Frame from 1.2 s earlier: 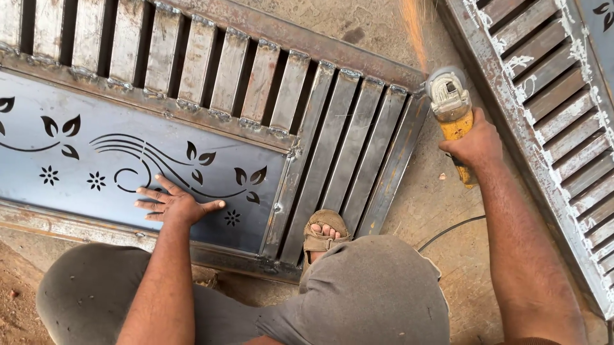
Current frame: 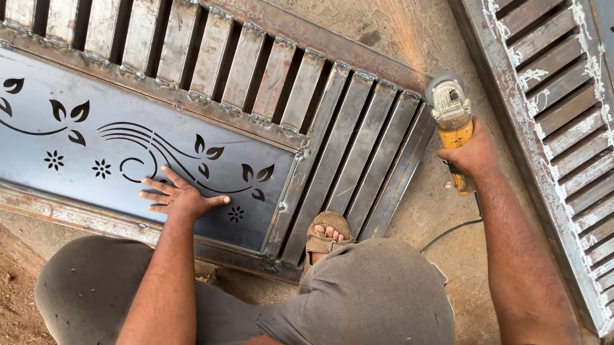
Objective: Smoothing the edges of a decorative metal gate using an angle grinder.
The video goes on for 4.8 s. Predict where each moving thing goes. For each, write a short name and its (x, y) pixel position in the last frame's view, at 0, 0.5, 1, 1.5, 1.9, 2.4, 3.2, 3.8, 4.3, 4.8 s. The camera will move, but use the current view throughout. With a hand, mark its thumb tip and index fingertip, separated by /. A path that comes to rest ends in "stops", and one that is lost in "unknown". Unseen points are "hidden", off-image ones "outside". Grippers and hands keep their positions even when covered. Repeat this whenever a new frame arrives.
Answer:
yellow angle grinder: (455, 129) (459, 127) (451, 134) (449, 136) (456, 129) (474, 128) (464, 134) (478, 140) (478, 135) (479, 145)
right hand: (440, 154)/(467, 119) (438, 154)/(472, 123) (435, 157)/(466, 124) (434, 158)/(467, 123) (438, 154)/(471, 121) (452, 144)/(480, 126) (448, 150)/(469, 130) (457, 150)/(480, 127) (459, 147)/(478, 126) (459, 156)/(468, 142)

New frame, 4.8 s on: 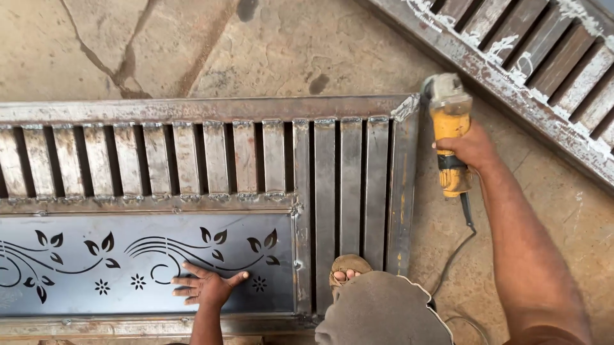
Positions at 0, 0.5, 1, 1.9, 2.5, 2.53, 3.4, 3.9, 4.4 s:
yellow angle grinder: (451, 127) (446, 129) (444, 128) (441, 125) (443, 124) (443, 125) (422, 129) (406, 144) (396, 145)
left hand: (247, 274)/(183, 269) (245, 275)/(180, 272) (247, 274)/(182, 270) (246, 272)/(182, 268) (244, 270)/(179, 267) (244, 271)/(179, 267) (236, 270)/(170, 268) (230, 270)/(164, 267) (227, 271)/(162, 269)
right hand: (435, 147)/(441, 128) (434, 153)/(456, 114) (431, 152)/(458, 112) (428, 144)/(439, 119) (426, 144)/(441, 116) (428, 142)/(443, 115) (408, 148)/(431, 121) (396, 163)/(420, 129) (388, 163)/(407, 128)

